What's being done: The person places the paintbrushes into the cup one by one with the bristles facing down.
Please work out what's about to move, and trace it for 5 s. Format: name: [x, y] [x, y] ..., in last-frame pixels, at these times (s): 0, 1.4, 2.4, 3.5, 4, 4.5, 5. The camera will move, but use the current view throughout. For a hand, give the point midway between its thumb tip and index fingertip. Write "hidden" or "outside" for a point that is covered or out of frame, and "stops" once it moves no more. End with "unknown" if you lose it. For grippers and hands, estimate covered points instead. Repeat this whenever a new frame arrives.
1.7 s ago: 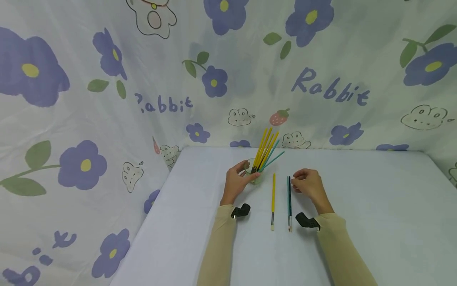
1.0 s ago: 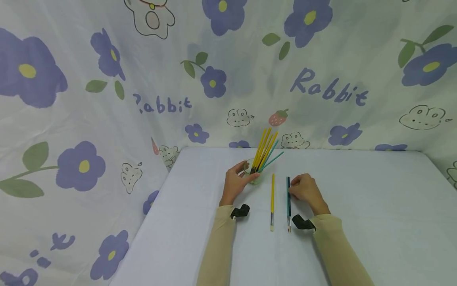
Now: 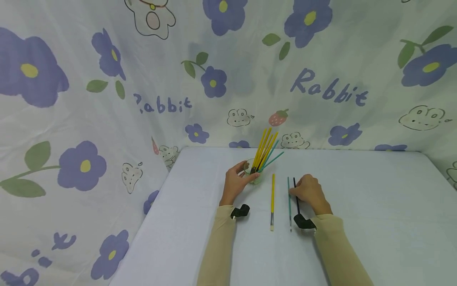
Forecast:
dark navy paintbrush: [298, 203] [289, 184] [287, 160] [271, 155] [266, 158] [265, 160] [266, 163]
right hand: [288, 193] [290, 171] [291, 154] [275, 149] [268, 152] [266, 155] [274, 154]

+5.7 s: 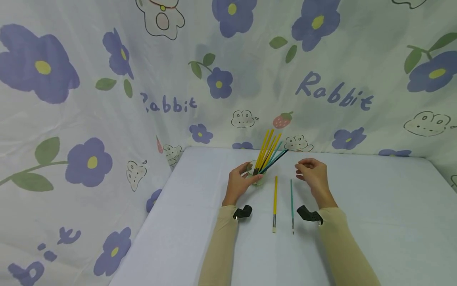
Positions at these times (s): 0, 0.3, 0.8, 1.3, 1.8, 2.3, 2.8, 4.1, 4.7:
teal paintbrush: [292, 206] [292, 206] [292, 206] [292, 206] [292, 206] [296, 206] [296, 205] [290, 187] [293, 172]
right hand: [291, 164] [291, 173] [290, 182] [289, 190] [287, 194] [288, 198] [288, 195] [290, 177] [294, 165]

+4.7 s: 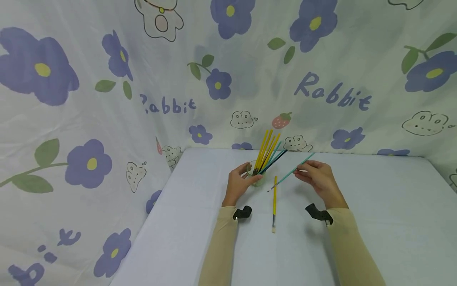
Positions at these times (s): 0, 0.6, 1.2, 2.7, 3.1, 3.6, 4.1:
teal paintbrush: [291, 172] [286, 162] [280, 158] [270, 160] [268, 161] [270, 164] [272, 166]
right hand: [293, 165] [288, 158] [280, 155] [269, 156] [268, 158] [272, 159] [277, 163]

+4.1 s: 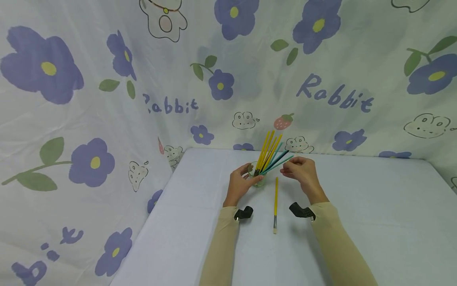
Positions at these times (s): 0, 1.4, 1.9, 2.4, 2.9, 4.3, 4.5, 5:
yellow paintbrush: [276, 205] [276, 205] [276, 205] [276, 207] [278, 209] [284, 186] [286, 183] [290, 172]
right hand: [279, 164] [275, 185] [270, 192] [270, 199] [270, 201] [283, 177] [285, 176] [289, 167]

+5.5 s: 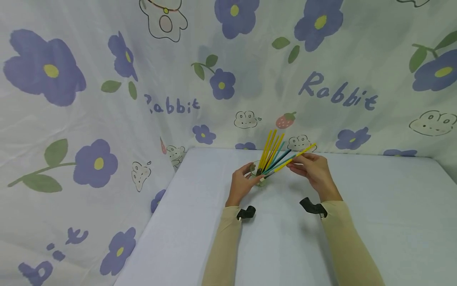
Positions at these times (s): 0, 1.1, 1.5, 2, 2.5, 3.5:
yellow paintbrush: [288, 161] [280, 155] [278, 155] [275, 157] [273, 159] [274, 164]
right hand: [287, 156] [277, 151] [275, 151] [273, 152] [270, 156] [272, 162]

